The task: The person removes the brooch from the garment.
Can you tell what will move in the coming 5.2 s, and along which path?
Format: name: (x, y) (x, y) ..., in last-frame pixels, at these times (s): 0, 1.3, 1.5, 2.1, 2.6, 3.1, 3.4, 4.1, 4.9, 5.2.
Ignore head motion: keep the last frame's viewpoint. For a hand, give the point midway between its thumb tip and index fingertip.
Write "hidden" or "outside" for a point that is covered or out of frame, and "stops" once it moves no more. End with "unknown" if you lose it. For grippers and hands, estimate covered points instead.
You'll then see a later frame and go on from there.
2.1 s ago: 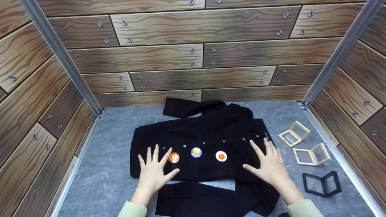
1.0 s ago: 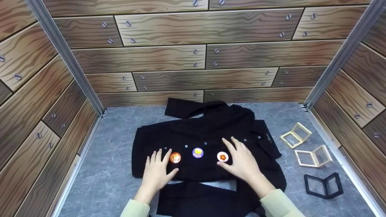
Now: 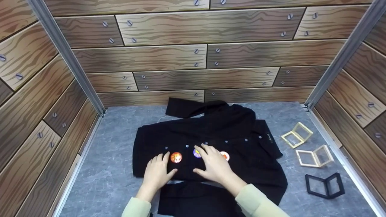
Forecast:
left hand: (179, 162) (179, 162) (179, 161) (178, 161) (178, 162) (177, 162) (178, 162) (178, 160) (179, 155) (179, 153)
right hand: (201, 159) (189, 163) (189, 162) (188, 161) (186, 158) (187, 157) (188, 158) (186, 158) (186, 155) (186, 154)

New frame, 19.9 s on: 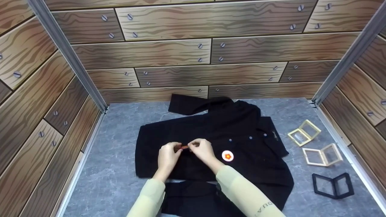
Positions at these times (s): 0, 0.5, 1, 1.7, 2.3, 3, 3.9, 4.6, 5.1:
round orange-red brooch: (185, 147) (185, 146) (188, 146) (189, 146) (191, 147) (197, 147) (210, 146) (222, 144) (231, 143)
left hand: (187, 148) (187, 147) (189, 147) (192, 147) (194, 148) (198, 149) (203, 151) (206, 152) (210, 152)
right hand: (195, 147) (196, 146) (197, 146) (199, 147) (200, 147) (206, 147) (219, 145) (231, 144) (240, 143)

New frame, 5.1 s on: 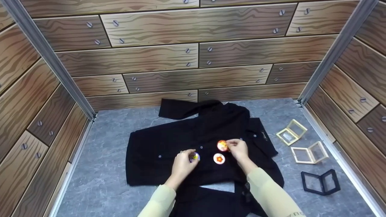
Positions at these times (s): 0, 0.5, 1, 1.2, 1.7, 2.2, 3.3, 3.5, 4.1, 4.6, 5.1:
round orange-red brooch: (223, 145) (232, 143) (240, 142) (244, 141) (251, 140) (261, 140) (277, 139) (281, 139) (288, 137) stops
left hand: (202, 156) (206, 157) (208, 158) (209, 159) (212, 160) (214, 161) (221, 166) (223, 167) (229, 169) (233, 172) (233, 173)
right hand: (231, 145) (241, 144) (249, 142) (252, 142) (259, 142) (268, 142) (283, 143) (287, 143) (293, 141) (291, 142) (295, 141)

